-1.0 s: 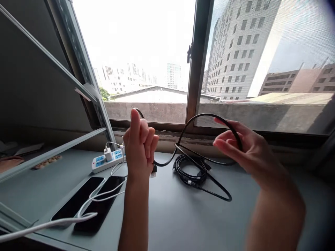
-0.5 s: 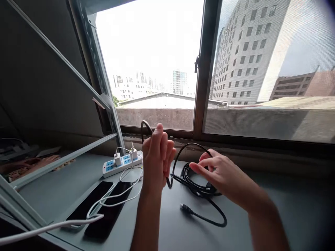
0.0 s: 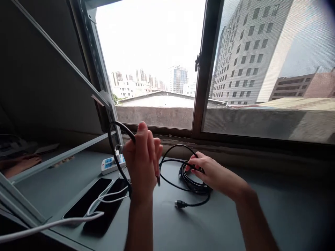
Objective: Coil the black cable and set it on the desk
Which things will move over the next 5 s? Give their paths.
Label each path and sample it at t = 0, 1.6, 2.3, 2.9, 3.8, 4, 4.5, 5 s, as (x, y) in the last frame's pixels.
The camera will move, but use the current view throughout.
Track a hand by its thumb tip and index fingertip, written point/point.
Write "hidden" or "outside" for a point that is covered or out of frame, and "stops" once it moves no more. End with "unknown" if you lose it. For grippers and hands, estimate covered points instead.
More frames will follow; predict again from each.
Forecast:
black cable: (166, 160) (203, 142) (216, 143) (209, 147) (204, 156) (203, 144) (211, 155) (239, 142)
left hand: (146, 123)/(149, 161) (122, 131)/(145, 156) (136, 131)/(157, 167) (262, 200)/(221, 191) (189, 128)/(180, 150) (181, 126)/(170, 149) (191, 133)/(185, 150) (207, 142)/(204, 153)
right hand: (194, 170)/(188, 173) (302, 145)/(277, 130) (243, 139)/(222, 126) (212, 146)/(209, 133) (206, 145)/(212, 134) (214, 137)/(222, 158) (226, 148)/(251, 170) (276, 133)/(299, 173)

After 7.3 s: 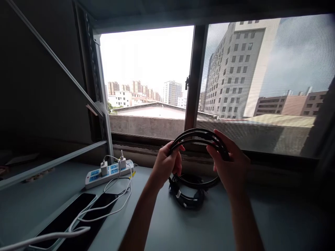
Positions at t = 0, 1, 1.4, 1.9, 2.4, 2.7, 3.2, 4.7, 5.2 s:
black cable: (199, 155) (197, 159) (197, 160) (198, 161) (198, 162) (198, 164) (198, 165) (201, 166) (202, 166)
left hand: (183, 145)/(183, 151) (187, 143)/(187, 140) (184, 142)/(187, 137) (185, 142)/(186, 134) (186, 143)/(189, 138) (189, 144)/(192, 141) (194, 146)/(194, 146) (185, 142)/(187, 143) (193, 145)/(193, 143)

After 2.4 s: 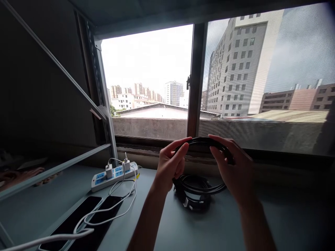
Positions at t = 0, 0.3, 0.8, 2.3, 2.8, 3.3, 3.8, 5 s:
black cable: (203, 164) (203, 166) (203, 167) (206, 168) (207, 168) (217, 156) (217, 162) (195, 187)
left hand: (189, 145)/(192, 139) (192, 146)/(195, 143) (197, 148)/(198, 147) (188, 143)/(190, 144) (197, 147)/(196, 144) (202, 159)/(198, 150) (194, 161)/(195, 164) (181, 182)/(182, 181)
right hand: (213, 147)/(210, 140) (212, 146)/(211, 144) (211, 147)/(212, 144) (209, 156)/(208, 152) (212, 147)/(213, 143) (232, 140)/(239, 135) (231, 141)/(240, 136) (209, 185)/(204, 178)

